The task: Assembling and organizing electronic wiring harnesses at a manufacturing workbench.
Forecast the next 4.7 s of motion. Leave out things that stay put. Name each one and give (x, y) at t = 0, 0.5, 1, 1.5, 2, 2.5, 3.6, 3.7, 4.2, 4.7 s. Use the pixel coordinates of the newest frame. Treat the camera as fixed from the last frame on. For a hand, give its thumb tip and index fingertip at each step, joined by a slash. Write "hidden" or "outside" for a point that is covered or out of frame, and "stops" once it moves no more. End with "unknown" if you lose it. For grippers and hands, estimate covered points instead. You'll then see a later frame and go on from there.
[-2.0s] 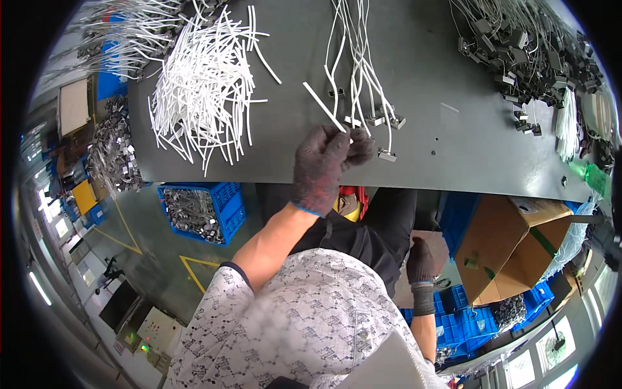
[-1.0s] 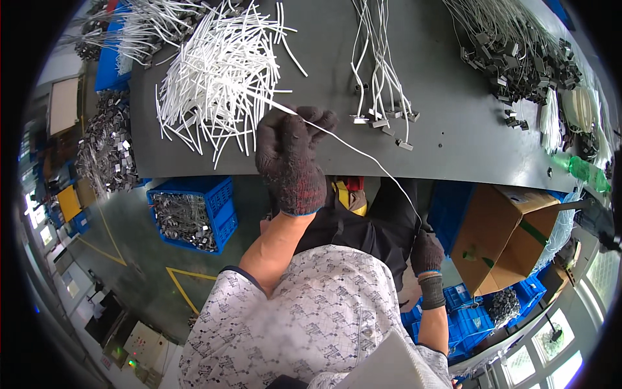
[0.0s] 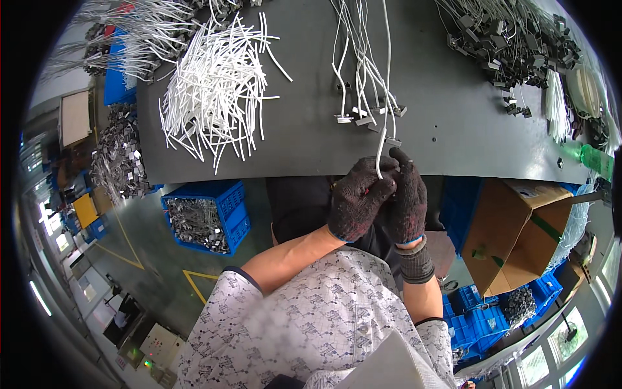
white sleeve tube: (277, 62) (277, 62) (286, 52) (302, 80) (339, 86) (423, 109) (422, 119) (432, 148) (410, 133) hidden
wire with metal connector: hidden hidden (494, 94) (508, 106) (481, 146) (456, 163) (432, 148) (422, 91) (392, 65) hidden
wire with metal connector: hidden hidden hidden hidden hidden hidden hidden hidden (509, 141) (500, 107)
left hand: (394, 182)/(393, 175) (354, 104)/(349, 101) (288, 71)/(279, 77) (306, 91)/(304, 96) (338, 97)/(340, 97) (442, 133)/(442, 134) (435, 127)/(436, 128) (440, 163)/(437, 164) (419, 159)/(417, 150) (265, 119)/(260, 120)
right hand: (389, 175)/(394, 154) (510, 117)/(525, 109) (499, 118)/(501, 126) (489, 143)/(488, 135) (444, 208)/(443, 201) (418, 251)/(419, 244) (425, 236)/(428, 228) (431, 216)/(440, 203) (448, 159)/(426, 140) (499, 139)/(506, 135)

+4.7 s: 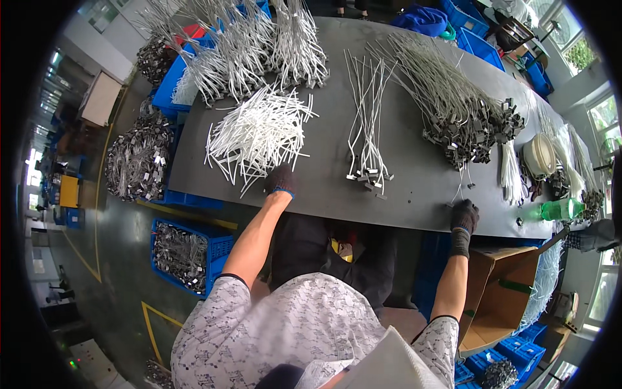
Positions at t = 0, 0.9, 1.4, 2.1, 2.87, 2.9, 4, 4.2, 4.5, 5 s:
white sleeve tube: hidden (375, 158) (360, 137) (392, 199) hidden hidden hidden hidden hidden hidden
wire with metal connector: (460, 180) (426, 224) (402, 215) (384, 153) hidden hidden hidden hidden hidden hidden
white sleeve tube: hidden hidden hidden hidden hidden hidden (359, 126) (346, 121) (373, 134) (386, 146)
wire with metal connector: hidden hidden hidden hidden (463, 180) (463, 178) (401, 200) (399, 212) (406, 215) (402, 226)
left hand: (290, 172)/(284, 172) (382, 170)/(382, 168) (372, 145)/(375, 147) (398, 222)/(399, 224) (315, 140)/(306, 140) (315, 141)/(306, 141) (379, 140)/(380, 141) (363, 135)/(366, 138) (387, 160)/(389, 164) (389, 164)/(390, 167)
right hand: (461, 206)/(466, 203) (395, 299)/(396, 296) (392, 288)/(394, 286) (415, 220)/(406, 209) (452, 202)/(460, 204) (451, 202)/(457, 206) (401, 271)/(404, 268) (398, 281)/(400, 280) (398, 284)/(400, 283) (392, 291)/(397, 291)

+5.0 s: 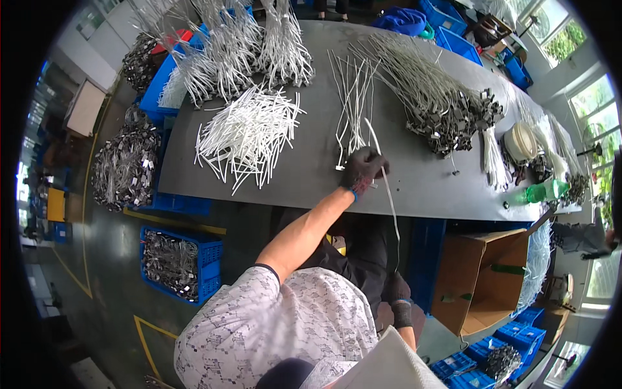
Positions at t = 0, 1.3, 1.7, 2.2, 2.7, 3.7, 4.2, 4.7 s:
white sleeve tube: (373, 136) (392, 158) stops
wire with metal connector: (394, 212) (382, 127) stops
white sleeve tube: hidden hidden (289, 146) (371, 142) (360, 116) (381, 175) hidden hidden
wire with metal connector: hidden (451, 158) (448, 173) (404, 195) (394, 202) (383, 117) hidden hidden
left hand: (377, 152)/(378, 155) (292, 141)/(282, 144) (292, 154)/(292, 157) (383, 158)/(384, 161) (373, 135)/(375, 138) (383, 174)/(382, 181) (302, 139)/(293, 141) (294, 150)/(288, 153)
right hand: (388, 281)/(392, 281) (448, 172)/(460, 164) (432, 220)/(430, 220) (391, 274)/(393, 271) (393, 273)/(394, 273) (394, 186)/(393, 177) (439, 155)/(450, 151) (439, 167)/(446, 169)

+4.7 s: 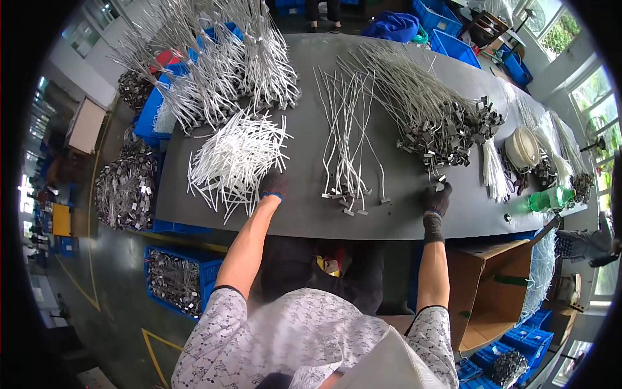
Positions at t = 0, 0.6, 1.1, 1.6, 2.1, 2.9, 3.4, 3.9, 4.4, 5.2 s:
white sleeve tube: hidden (302, 162) (334, 145) (361, 160) (370, 192) hidden hidden hidden hidden hidden
wire with metal connector: (431, 173) (431, 224) (385, 220) (382, 221) (367, 153) hidden hidden hidden hidden hidden
white sleeve tube: hidden hidden hidden hidden hidden hidden (295, 183) (324, 165) (300, 138) (305, 137)
wire with metal connector: hidden hidden hidden hidden hidden (446, 177) (418, 263) (383, 201) (375, 216) (370, 214)
left hand: (284, 175)/(279, 177) (301, 179)/(303, 176) (353, 158)/(356, 160) (371, 179)/(372, 184) (376, 214)/(376, 217) (284, 170)/(280, 169) (293, 177)/(293, 179) (332, 172)/(333, 175) (318, 156)/(319, 157) (319, 161)/(321, 162)
right hand: (434, 184)/(442, 185) (397, 302)/(398, 297) (383, 296)/(387, 289) (378, 290)/(380, 281) (387, 206)/(380, 200) (447, 191)/(441, 193) (387, 322)/(387, 320) (386, 277)/(387, 270) (393, 289)/(396, 285) (390, 283)/(392, 279)

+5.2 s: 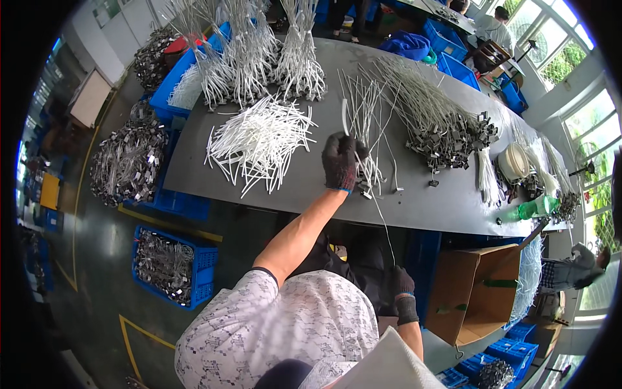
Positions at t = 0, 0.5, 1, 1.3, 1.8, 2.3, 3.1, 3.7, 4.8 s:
white sleeve tube: (344, 119) (404, 185) hidden hidden hidden hidden hidden hidden hidden
wire with metal connector: (377, 206) (418, 134) hidden hidden hidden hidden hidden hidden hidden
white sleeve tube: hidden hidden hidden hidden hidden (311, 146) (324, 140) (378, 140) (393, 193)
wire with metal connector: hidden hidden (434, 173) (434, 178) (411, 255) (408, 240) (394, 197) (391, 206) (391, 142)
left hand: (354, 140)/(354, 142) (401, 207)/(398, 201) (359, 170)/(355, 173) (310, 144)/(302, 147) (305, 153)/(300, 151) (316, 156)/(315, 159) (337, 154)/(337, 152) (384, 161)/(385, 160) (400, 214)/(397, 214)
right hand: (394, 273)/(394, 270) (414, 199)/(407, 194) (430, 180)/(438, 177) (429, 196)/(426, 198) (391, 315)/(391, 315) (386, 307)/(382, 305) (397, 267)/(397, 261) (394, 283)/(394, 282) (409, 208)/(399, 206)

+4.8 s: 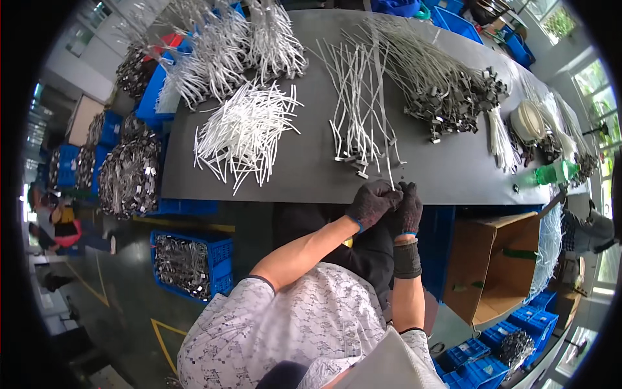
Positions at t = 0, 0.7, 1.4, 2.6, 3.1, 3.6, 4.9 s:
white sleeve tube: hidden hidden hidden (367, 136) (381, 168) hidden hidden
wire with metal connector: hidden hidden (440, 167) (392, 184) (366, 101) hidden hidden
left hand: (400, 194)/(398, 194) (332, 140)/(329, 142) (329, 148)/(329, 150) (379, 137)/(378, 141) (394, 190)/(395, 190) (360, 149)/(355, 157) (321, 139)/(322, 136)
right hand: (411, 185)/(401, 183) (428, 145)/(436, 141) (424, 225)/(424, 222) (397, 259)/(397, 257) (412, 184)/(391, 182) (429, 141)/(438, 133) (411, 281)/(414, 279)

